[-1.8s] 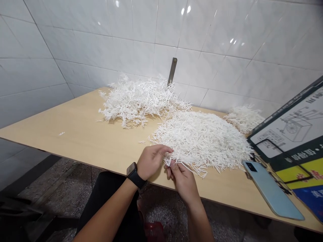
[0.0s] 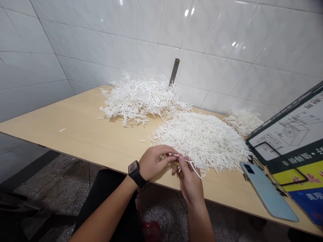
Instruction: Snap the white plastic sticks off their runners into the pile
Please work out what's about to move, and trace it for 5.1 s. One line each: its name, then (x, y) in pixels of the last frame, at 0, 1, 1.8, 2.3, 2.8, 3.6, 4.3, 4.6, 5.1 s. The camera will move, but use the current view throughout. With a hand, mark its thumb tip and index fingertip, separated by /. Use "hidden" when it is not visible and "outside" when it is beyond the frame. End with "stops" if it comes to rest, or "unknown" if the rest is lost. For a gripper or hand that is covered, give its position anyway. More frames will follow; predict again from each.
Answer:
white plastic runner with sticks: (184, 160) (182, 162) (188, 164) (181, 162) (170, 168) (170, 171) (163, 164) stops
left hand: (176, 158)/(180, 156) (174, 156)/(173, 162) (180, 173)/(177, 179) (165, 148)/(168, 142) (178, 162)/(178, 160) (157, 140)/(159, 143) (163, 144)/(167, 151) (162, 143)/(166, 152) (158, 141)/(164, 149)
right hand: (181, 158)/(176, 157) (185, 157)/(172, 165) (190, 158)/(187, 161) (184, 158)/(180, 153) (171, 161)/(171, 174) (170, 163)/(168, 175) (165, 166)/(168, 180) stops

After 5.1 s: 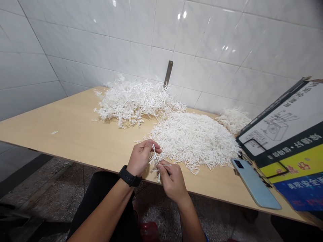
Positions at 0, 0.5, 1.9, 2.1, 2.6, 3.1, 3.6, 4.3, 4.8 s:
white plastic runner with sticks: (156, 161) (155, 158) (161, 164) (162, 171) (165, 167) (163, 172) (172, 170) (176, 174) (175, 183)
left hand: (153, 140)/(158, 148) (154, 142)/(157, 149) (152, 142)/(154, 149) (143, 135)/(146, 137) (167, 158)/(164, 163) (145, 137)/(147, 144) (152, 143)/(159, 141) (179, 160)/(172, 177) (157, 132)/(161, 132)
right hand: (159, 165)/(163, 179) (159, 165)/(161, 180) (163, 165)/(164, 179) (164, 167)/(165, 181) (168, 162)/(165, 173) (163, 167)/(166, 183) (171, 163)/(167, 158) (172, 168)/(171, 174) (173, 167)/(172, 185)

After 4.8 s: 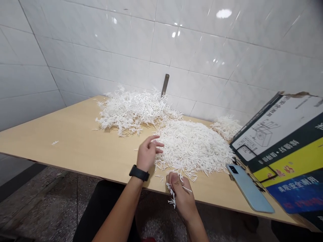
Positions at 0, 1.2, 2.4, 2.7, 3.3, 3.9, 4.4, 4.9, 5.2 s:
white plastic runner with sticks: (175, 190) (177, 197) (172, 205) (173, 206) (172, 212) (180, 209) (185, 190) (187, 200) (188, 185)
left hand: (157, 141)/(160, 140) (164, 152)/(169, 148) (162, 150)/(168, 161) (158, 155)/(164, 150) (157, 148)/(159, 156) (159, 152)/(165, 151) (180, 175)/(185, 165) (155, 148)/(161, 152) (160, 157)/(166, 154)
right hand: (173, 174)/(173, 192) (177, 176)/(172, 195) (170, 189)/(167, 210) (171, 187)/(167, 209) (170, 193)/(168, 217) (180, 193)/(175, 215) (186, 178)/(180, 182) (183, 185)/(179, 184) (183, 177)/(184, 172)

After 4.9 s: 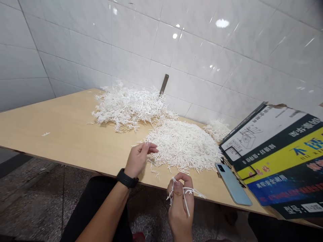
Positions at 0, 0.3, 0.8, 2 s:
white plastic runner with sticks: (182, 192) (182, 179) (176, 181) (191, 179)
left hand: (153, 145)/(159, 148) (157, 153)/(163, 151) (158, 148)/(162, 154) (187, 175)/(180, 183)
right hand: (179, 179)/(174, 178) (178, 172)/(179, 168) (171, 174)/(174, 161) (187, 168)/(179, 164)

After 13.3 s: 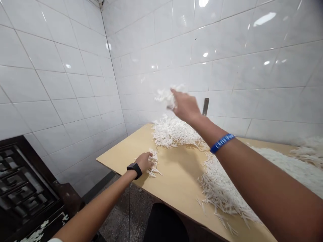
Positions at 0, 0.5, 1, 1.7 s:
tangled clump of white plastic runners: (167, 98) (138, 147) stops
branched white plastic runner with sticks: (153, 163) (173, 168) (191, 175) outside
left hand: (156, 164)/(154, 158) (172, 159)/(171, 159) (174, 153)/(171, 151) (164, 156)/(163, 154)
right hand: (170, 106)/(173, 92) (182, 181)/(183, 166) (198, 188)/(194, 187) outside/(267, 236)

